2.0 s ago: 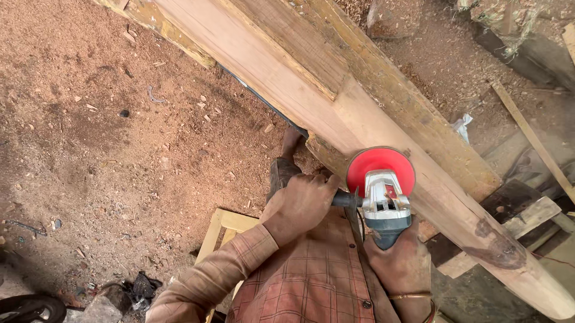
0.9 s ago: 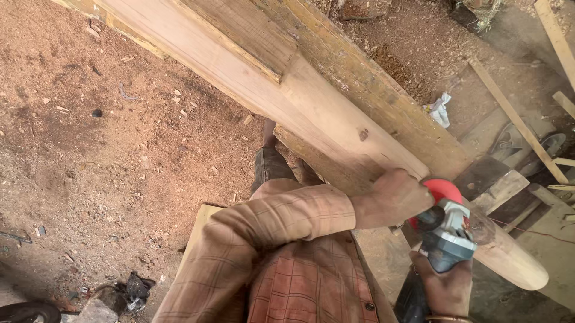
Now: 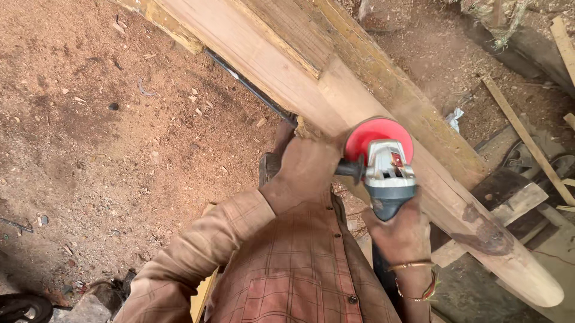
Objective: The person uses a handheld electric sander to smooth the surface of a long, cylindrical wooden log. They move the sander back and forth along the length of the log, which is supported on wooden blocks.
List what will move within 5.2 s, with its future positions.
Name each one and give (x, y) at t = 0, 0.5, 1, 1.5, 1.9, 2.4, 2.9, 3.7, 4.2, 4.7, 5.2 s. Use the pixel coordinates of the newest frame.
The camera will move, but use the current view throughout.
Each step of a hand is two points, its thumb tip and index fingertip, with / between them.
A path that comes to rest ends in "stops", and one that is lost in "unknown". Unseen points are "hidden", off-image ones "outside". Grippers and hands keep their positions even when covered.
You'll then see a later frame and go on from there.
electric sander with red disc: (388, 172) (434, 200) (404, 176) (497, 280) (422, 191) (364, 168) (467, 249) (409, 206) (452, 243) (416, 204) (517, 306)
left hand: (328, 161)/(329, 156) (392, 188)/(398, 180) (346, 158)/(347, 151) (485, 245)/(486, 243) (375, 171)/(380, 158) (332, 158)/(333, 157) (440, 220)/(447, 215) (384, 192)/(378, 187) (410, 224)/(410, 221) (390, 195)/(388, 195) (503, 283)/(500, 282)
right hand: (369, 212)/(404, 192) (399, 221)/(423, 209) (381, 212)/(418, 193) (457, 274)/(469, 277) (393, 205)/(424, 200) (363, 191)/(393, 179) (429, 241)/(455, 242) (394, 233)/(420, 222) (425, 258)/(439, 257) (406, 237)/(432, 218) (482, 311)/(486, 314)

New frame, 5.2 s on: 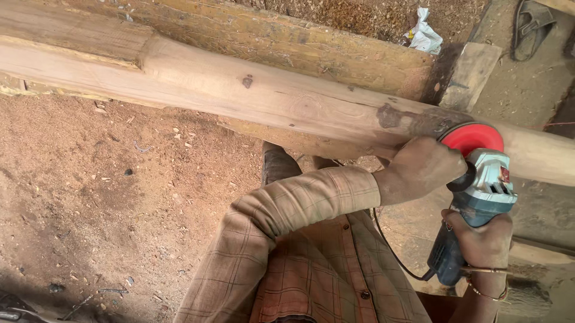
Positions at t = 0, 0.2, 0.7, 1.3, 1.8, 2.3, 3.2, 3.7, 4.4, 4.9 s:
electric sander with red disc: (482, 184) (443, 154) (161, 138) (480, 192) (312, 140) (437, 182) (497, 179) (505, 180) (401, 141) outside
left hand: (439, 166)/(436, 167) (388, 145)/(387, 143) (152, 156)/(152, 159) (430, 175)/(430, 172) (297, 145)/(283, 148) (385, 180)/(383, 177) (448, 172)/(445, 166) (467, 167)/(463, 167) (369, 147)/(365, 143) (544, 150)/(546, 149)
right hand: (445, 212)/(461, 212) (412, 188)/(435, 181) (203, 175)/(209, 135) (443, 214)/(459, 207) (323, 173)/(352, 145) (419, 214)/(448, 196) (477, 221)/(504, 199) (463, 203)/(482, 197) (395, 185)/(434, 150) (544, 195)/(556, 187)

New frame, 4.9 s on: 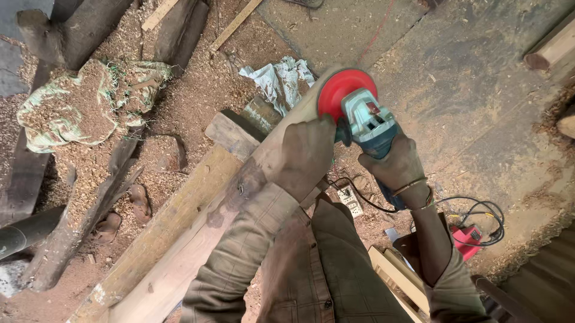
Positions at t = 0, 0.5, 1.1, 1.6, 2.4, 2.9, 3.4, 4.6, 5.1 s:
electric sander with red disc: (367, 121) (305, 181) (329, 162) (330, 151) (361, 105) (281, 204) (211, 266) (199, 278) (321, 185)
left hand: (320, 139)/(321, 137) (288, 201)/(284, 186) (299, 189)/(301, 171) (304, 178)/(303, 162) (334, 152)/(328, 125) (252, 230)/(249, 221) (213, 277)/(206, 273) (209, 284)/(198, 282) (274, 225)/(264, 214)
right hand: (361, 157)/(378, 131) (322, 206)/(331, 160) (332, 190)/(347, 155) (336, 180)/(355, 142) (358, 141)/(370, 112) (283, 225)/(293, 196) (231, 271)/(226, 248) (216, 275)/(203, 260) (318, 211)/(326, 189)

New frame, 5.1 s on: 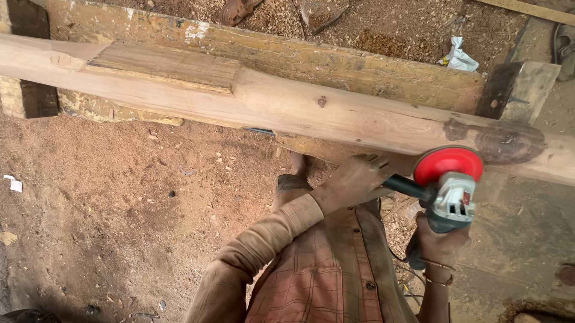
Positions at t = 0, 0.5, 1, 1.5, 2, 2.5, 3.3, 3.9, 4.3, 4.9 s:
electric sander with red disc: (451, 199) (507, 226) (516, 220) (536, 205) (445, 163) (239, 136) (457, 185) (228, 127) (328, 138) (540, 219)
long smooth wooden log: (252, 99) (211, 113) (223, 115) (222, 117) (216, 104) stops
left hand: (386, 187)/(382, 169) (259, 143)/(266, 119) (278, 129)/(277, 112) (270, 122)/(277, 114) (287, 163)/(265, 135) (219, 160)/(206, 156) (417, 170)/(412, 166) (205, 147)/(200, 144) (283, 143)/(280, 135) (520, 191)/(514, 193)
right hand: (420, 212)/(446, 204) (465, 231)/(478, 233) (479, 228)/(493, 231) (493, 213)/(516, 215) (412, 187)/(429, 182) (261, 168)/(273, 133) (425, 202)/(439, 202) (241, 161)/(257, 128) (320, 173)/(343, 152) (502, 233)/(512, 236)

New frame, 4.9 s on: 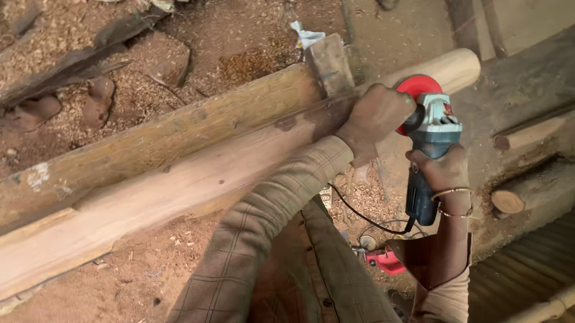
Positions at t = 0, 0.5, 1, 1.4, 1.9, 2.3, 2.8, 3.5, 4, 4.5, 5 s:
electric sander with red disc: (434, 124) (447, 103) (183, 200) (279, 152) (484, 67) (331, 150) (358, 164) (297, 166) (454, 113) (421, 146) (418, 144)
left hand: (400, 112)/(398, 116) (401, 93)/(404, 89) (165, 223)/(161, 226) (239, 169)/(233, 168) (429, 61)/(430, 55) (294, 167)/(302, 154) (319, 181)/(324, 165) (283, 183)/(280, 182) (406, 121)/(415, 109) (390, 157)/(398, 146) (393, 154)/(397, 146)
right hand: (414, 155)/(428, 150) (421, 137)/(438, 127) (217, 232)/(222, 190) (298, 199)/(317, 150) (456, 105)/(496, 84) (336, 183)/(361, 148) (359, 195)/(382, 161) (331, 197)/(335, 157) (430, 146)/(454, 123) (423, 185)/(442, 157) (422, 180)/(442, 148)

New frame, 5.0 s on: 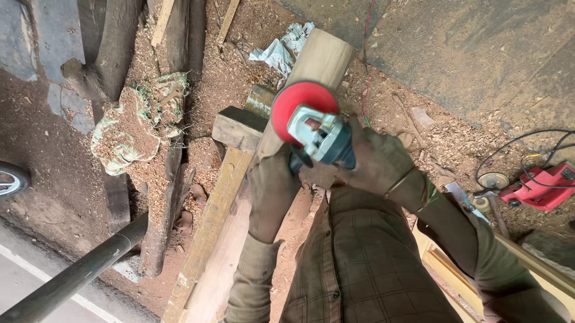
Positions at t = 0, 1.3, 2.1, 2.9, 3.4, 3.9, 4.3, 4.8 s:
electric sander with red disc: (318, 135) (237, 231) (240, 223) (221, 260) (259, 206) (217, 246) (252, 211) (208, 220)
left hand: (294, 157)/(295, 149) (227, 256)/(223, 254) (239, 243)/(228, 236) (227, 272)/(225, 275) (252, 225)/(247, 218) (225, 261)/(222, 264) (249, 231)/(244, 227) (212, 241)/(207, 238)
right hand: (339, 164)/(353, 121) (246, 246)/(247, 220) (260, 242)/(254, 215) (239, 266)/(222, 250) (276, 231)/(273, 202) (240, 255)/(221, 234) (269, 231)/(261, 205) (237, 233)/(227, 211)

